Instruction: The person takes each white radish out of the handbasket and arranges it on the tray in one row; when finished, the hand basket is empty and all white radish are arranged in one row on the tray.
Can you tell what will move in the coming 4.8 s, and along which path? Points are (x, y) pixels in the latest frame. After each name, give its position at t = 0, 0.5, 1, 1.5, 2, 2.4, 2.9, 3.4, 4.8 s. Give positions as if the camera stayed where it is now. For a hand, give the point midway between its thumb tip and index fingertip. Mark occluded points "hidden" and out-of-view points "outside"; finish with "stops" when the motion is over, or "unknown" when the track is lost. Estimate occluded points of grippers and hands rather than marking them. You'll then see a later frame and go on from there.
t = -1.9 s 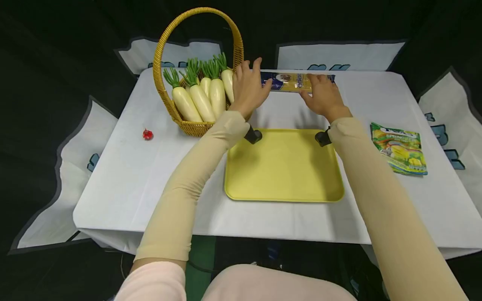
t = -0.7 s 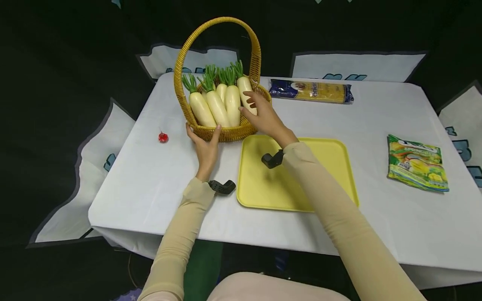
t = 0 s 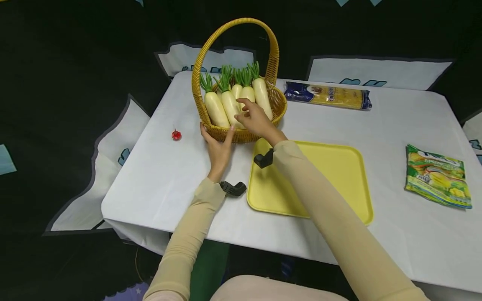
white radish with green leaves: (230, 108) (230, 107) (230, 106) (233, 105) (240, 100) (254, 99) (279, 119) (276, 170) (274, 179)
right hand: (230, 107) (224, 109) (223, 109) (227, 103) (239, 93) (256, 91) (281, 112) (276, 161) (271, 135)

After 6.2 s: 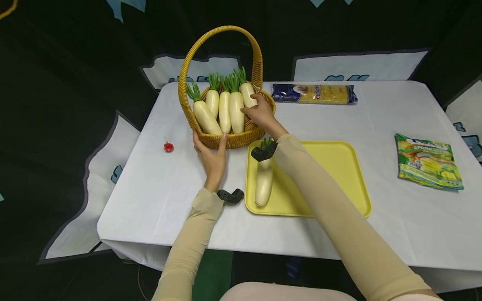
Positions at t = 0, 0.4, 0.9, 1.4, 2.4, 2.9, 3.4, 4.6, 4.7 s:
white radish with green leaves: (236, 112) (236, 112) (237, 110) (237, 110) (235, 106) (247, 103) (280, 136) (278, 178) (278, 178)
right hand: (240, 102) (236, 104) (233, 109) (234, 110) (233, 102) (246, 99) (278, 132) (276, 173) (276, 172)

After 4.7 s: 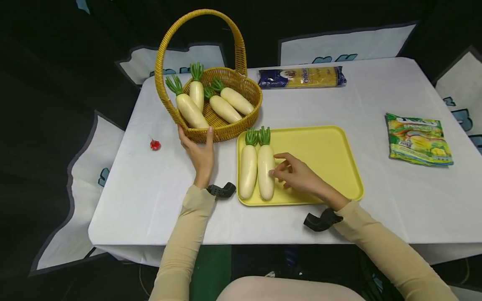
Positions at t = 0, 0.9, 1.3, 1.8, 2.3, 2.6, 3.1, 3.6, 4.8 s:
right hand: (266, 164) (259, 149) (249, 132) (229, 103) (214, 98) (216, 102) (218, 108) stops

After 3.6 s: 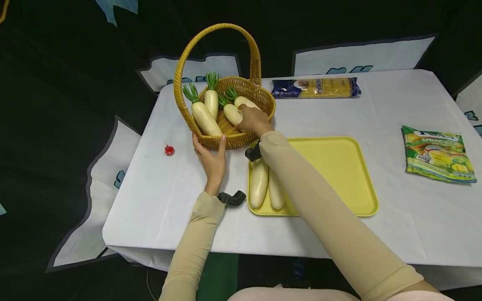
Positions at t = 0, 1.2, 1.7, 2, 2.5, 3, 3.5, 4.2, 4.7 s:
white radish with green leaves: (235, 116) (233, 115) (234, 113) (238, 113) (251, 109) (290, 140) (302, 167) (299, 177) (295, 180)
right hand: (231, 118) (229, 116) (229, 111) (234, 108) (253, 104) (291, 138) (301, 168) (295, 179) (296, 180)

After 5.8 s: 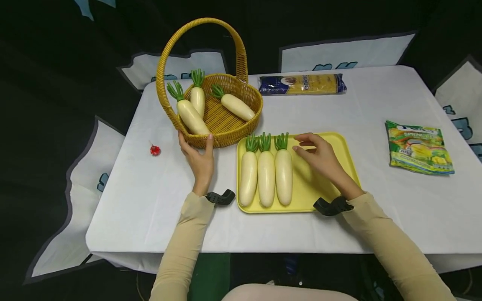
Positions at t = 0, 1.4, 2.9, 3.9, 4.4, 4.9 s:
white radish with green leaves: (238, 107) (238, 107) (231, 107) (228, 104) (249, 99) (292, 121)
right hand: (288, 143) (228, 95) (226, 111) (223, 103) (245, 98) (284, 117)

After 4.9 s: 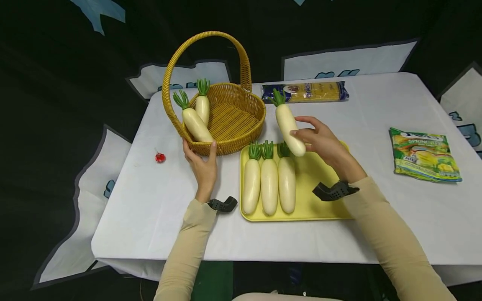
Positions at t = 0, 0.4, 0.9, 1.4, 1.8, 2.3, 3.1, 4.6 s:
white radish with green leaves: (290, 130) (309, 162) (308, 185) (307, 188) (303, 197) stops
right hand: (286, 124) (305, 156) (302, 178) (302, 177) (302, 174) (294, 161) (219, 117) (192, 128)

